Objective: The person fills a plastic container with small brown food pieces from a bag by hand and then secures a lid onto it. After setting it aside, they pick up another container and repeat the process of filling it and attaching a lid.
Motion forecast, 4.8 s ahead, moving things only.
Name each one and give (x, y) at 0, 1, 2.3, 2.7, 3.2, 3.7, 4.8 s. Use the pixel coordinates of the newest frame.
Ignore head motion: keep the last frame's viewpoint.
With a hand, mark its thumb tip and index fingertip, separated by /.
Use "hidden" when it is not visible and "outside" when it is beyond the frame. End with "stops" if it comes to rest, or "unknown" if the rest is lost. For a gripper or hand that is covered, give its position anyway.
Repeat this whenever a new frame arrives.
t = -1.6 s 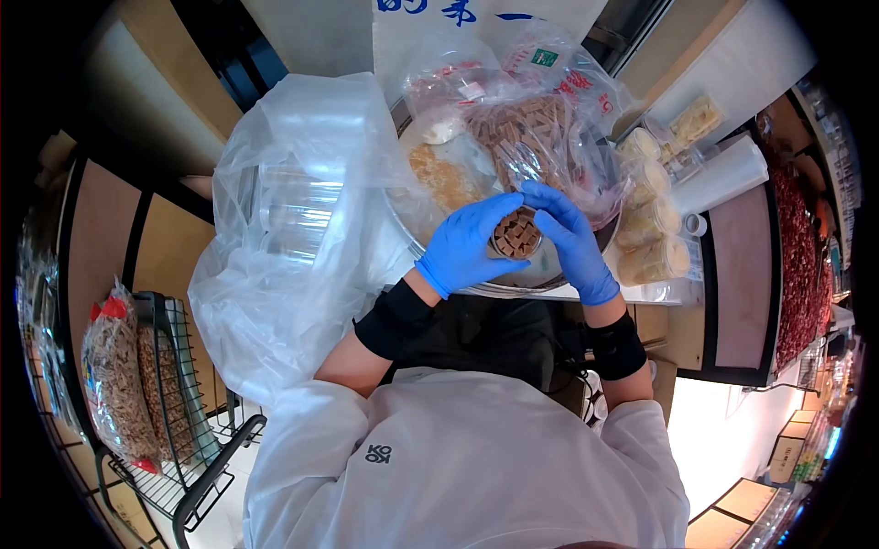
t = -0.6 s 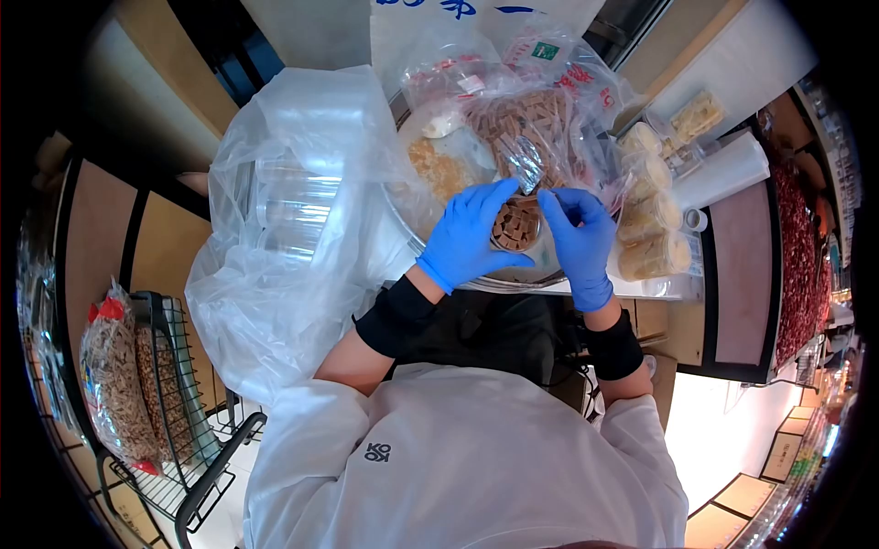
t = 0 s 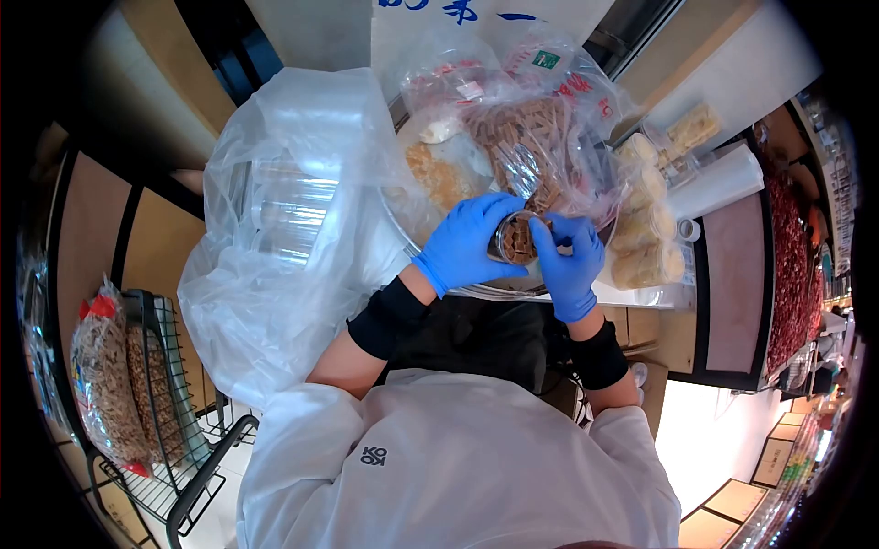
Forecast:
clear plastic jar of brown snack sticks: (518, 236) (515, 240) (500, 203) (507, 222) (492, 218) (500, 250) (501, 228)
brown snack stick: (541, 221) hidden (552, 208) (540, 203) (568, 218) (554, 227) (536, 233)
left hand: (521, 265)/(518, 199) (516, 265)/(521, 202) (516, 227)/(497, 167) (521, 255)/(515, 185) (510, 238)/(491, 179) (514, 266)/(511, 217) (515, 257)/(487, 231)
right hand: (529, 221)/(548, 223) (519, 231)/(538, 242) (562, 215)/(569, 204) (547, 215)/(554, 194) (570, 233)/(581, 213) (560, 237)/(570, 215) (539, 241)/(547, 223)

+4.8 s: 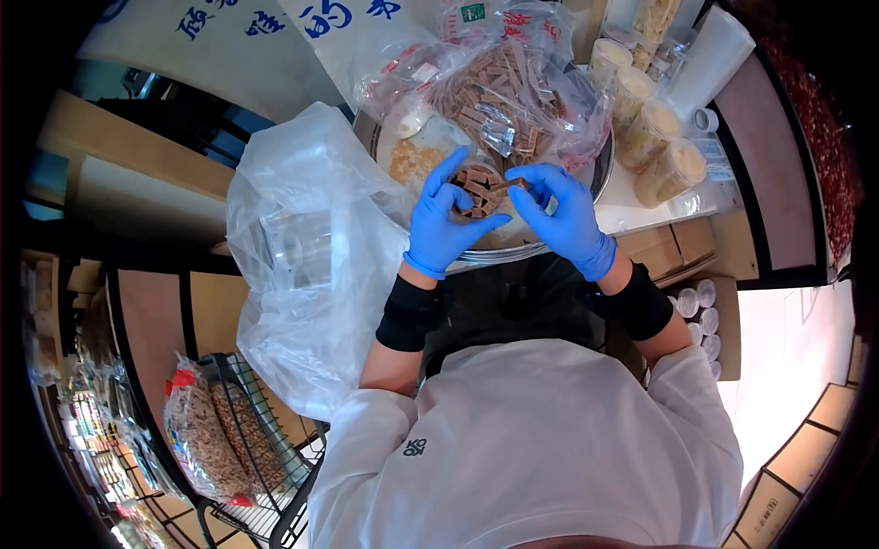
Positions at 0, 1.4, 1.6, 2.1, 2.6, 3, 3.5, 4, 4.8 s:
clear plastic jar of brown snack sticks: (477, 192) (487, 196) (487, 195) (485, 187) (493, 191) (495, 188) (465, 187) (480, 201) (488, 182)
brown snack stick: (507, 185) (506, 185) (510, 180) (509, 177) (514, 167) (523, 162) (502, 175) (526, 159) (529, 161)
left hand: (504, 214)/(463, 201) (504, 220)/(477, 202) (507, 218)/(473, 188) (503, 211)/(464, 183) (510, 216)/(477, 155) (510, 213)/(480, 172) (499, 200)/(453, 170) (500, 214)/(468, 175) (505, 196)/(476, 159)
right hand: (513, 191)/(513, 171) (512, 191)/(512, 174) (518, 187)/(516, 167) (515, 182)/(513, 165) (523, 175)/(526, 156) (528, 167)/(528, 150) (512, 167)/(508, 160) (544, 144)/(537, 142) (542, 150)/(534, 149)

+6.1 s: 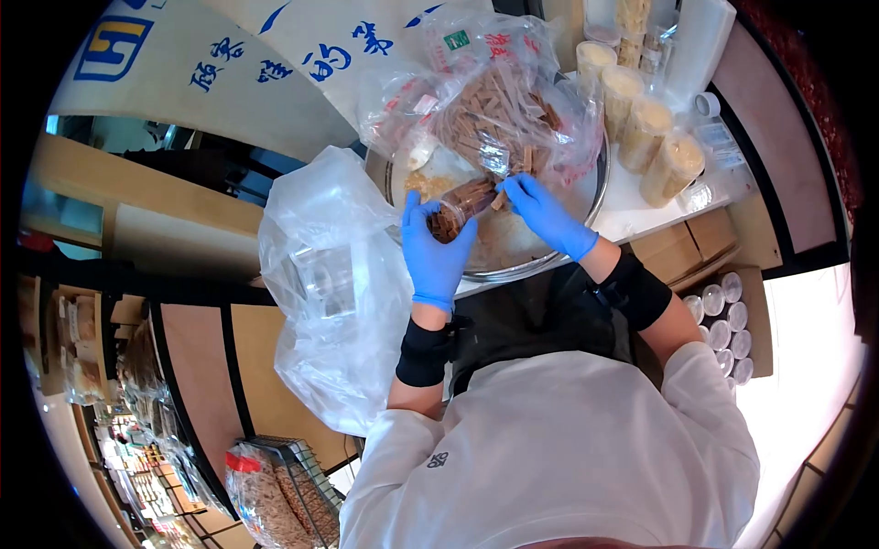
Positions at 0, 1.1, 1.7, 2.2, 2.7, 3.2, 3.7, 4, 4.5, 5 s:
clear plastic jar of brown snack sticks: (459, 210) (458, 215) (466, 210) (485, 204) (482, 196) (482, 190) (484, 190) (478, 190) (481, 193) (486, 196)
brown snack stick: (500, 199) (493, 181) (489, 185) (521, 200) (505, 186) (501, 173) (496, 173) (498, 176) stops
left hand: (471, 219)/(438, 204) (460, 248)/(465, 211) (481, 225)/(443, 181) (506, 213)/(464, 176) (503, 202)/(461, 164) (503, 198)/(459, 160) (501, 198)/(457, 159) (497, 198)/(452, 159) (500, 203)/(456, 160) (505, 204)/(463, 162)
right hand: (507, 176)/(500, 189) (500, 168)/(498, 165) (496, 177)/(492, 169) (512, 199)/(502, 185) (504, 186)/(505, 182) (496, 176)/(492, 170) (501, 174)/(492, 167) (498, 178)/(484, 163) (502, 180)/(494, 170) (502, 178)/(499, 172)

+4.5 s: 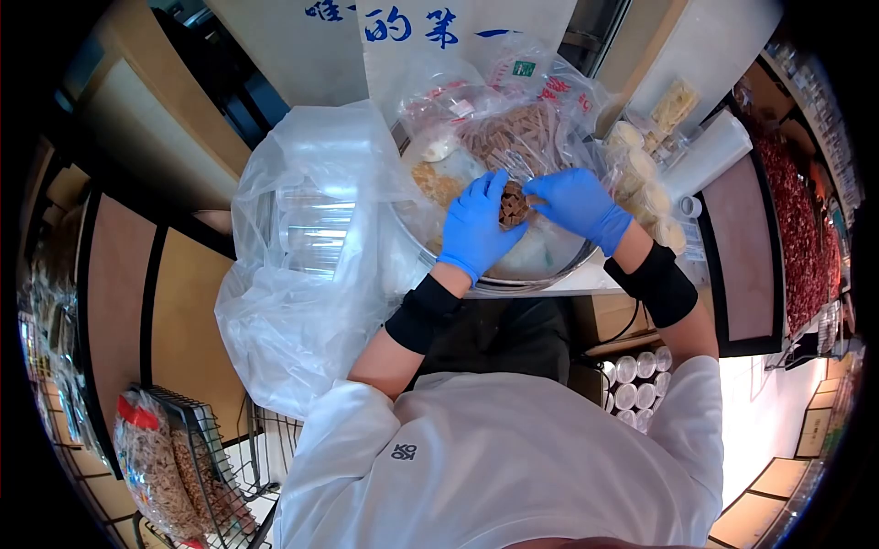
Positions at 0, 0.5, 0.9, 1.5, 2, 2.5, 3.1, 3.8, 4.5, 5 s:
clear plastic jar of brown snack sticks: (512, 206) (516, 210) (506, 202) (509, 205) (516, 210) (503, 210) (493, 204) (500, 221) (500, 239) (504, 236)
left hand: (523, 221)/(503, 168) (527, 223)/(509, 172) (519, 215)/(494, 164) (520, 221)/(498, 166) (523, 224)/(511, 170) (517, 227)/(504, 182) (498, 221)/(484, 179) (502, 244)/(501, 201) (515, 252)/(508, 219) (519, 251)/(511, 219)
right hand: (534, 202)/(529, 191) (534, 200)/(533, 194) (532, 196)/(525, 188) (530, 208)/(527, 185) (536, 207)/(534, 196) (529, 220)/(522, 198) (531, 200)/(535, 205) (506, 192)/(494, 194) (510, 207)/(504, 207) (535, 192)/(530, 194)

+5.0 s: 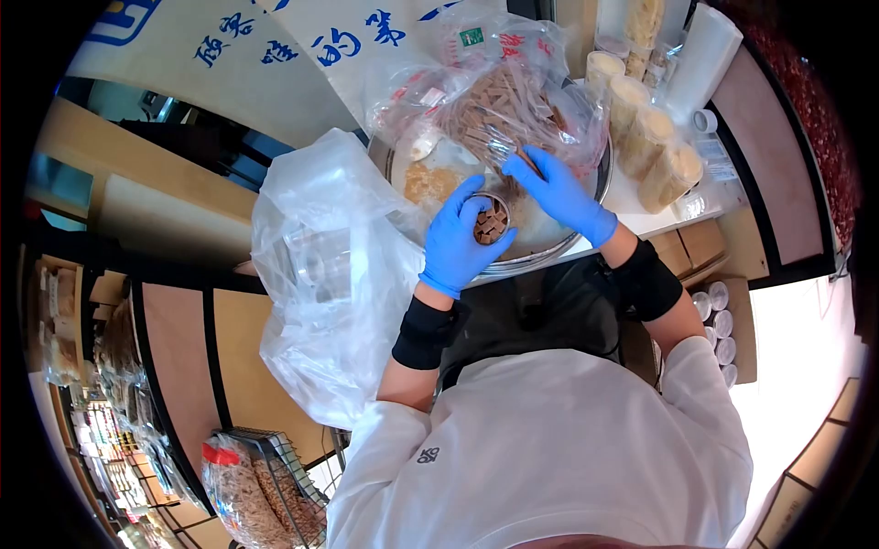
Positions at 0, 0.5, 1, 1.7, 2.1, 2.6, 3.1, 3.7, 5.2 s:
clear plastic jar of brown snack sticks: (488, 218) (491, 211) (502, 204) (503, 207) (501, 207) (499, 206) (493, 207) (496, 206) (503, 197)
brown snack stick: (527, 161) (521, 186) (517, 177) (531, 181) (520, 183) (517, 170) (511, 181) (511, 184) (512, 174)
left hand: (510, 229)/(488, 200) (518, 222)/(473, 180) (529, 215)/(483, 165) (524, 222)/(494, 195) (521, 222)/(497, 185) (521, 226)/(498, 190) (514, 224)/(487, 197) stops
right hand: (507, 164)/(509, 165) (513, 197)/(506, 176) (514, 182)/(514, 165) (518, 184)/(527, 178) (518, 191)/(515, 171) (508, 178)/(511, 172) (500, 190)/(502, 175) (509, 189)/(506, 176) (500, 184)/(504, 162)

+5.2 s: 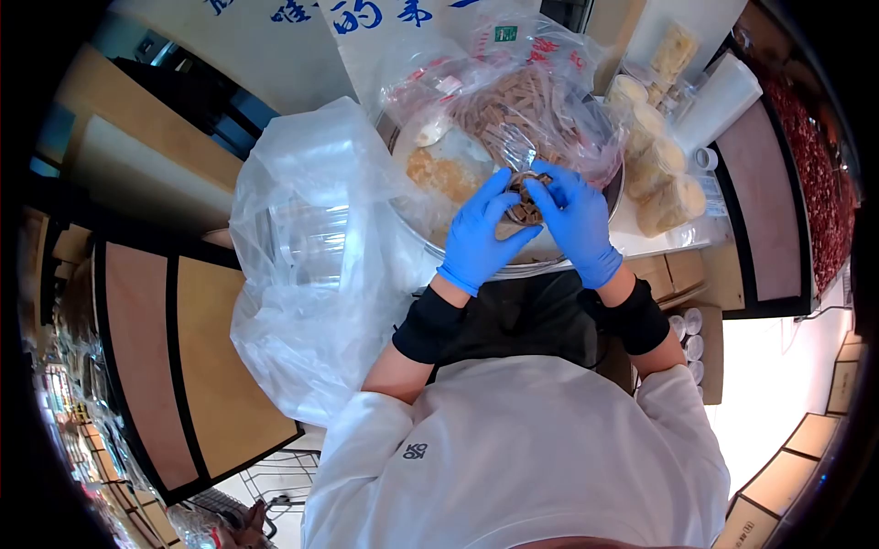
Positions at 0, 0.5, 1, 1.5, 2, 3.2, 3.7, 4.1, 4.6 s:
clear plastic jar of brown snack sticks: (527, 200) (521, 201) (525, 197) (519, 195) (505, 201) (485, 181) stops
brown snack stick: (540, 178) (536, 180) (542, 174) (568, 146) (572, 132) hidden hidden hidden hidden
left hand: (534, 226)/(513, 193) (510, 197)/(506, 164) (513, 191)/(514, 159) (504, 189)/(504, 154) (494, 192)/(502, 165) (534, 206)/(531, 156) (538, 201)/(529, 148) (524, 191)/(520, 142) (408, 162)/(390, 134)
right hand: (527, 187)/(533, 166) (524, 185)/(530, 165) (529, 177)/(539, 163) (565, 150)/(571, 138) (568, 144)/(573, 126) (733, 215)/(718, 210) (730, 209)/(720, 202) (709, 223)/(701, 217) (721, 233)/(709, 221)

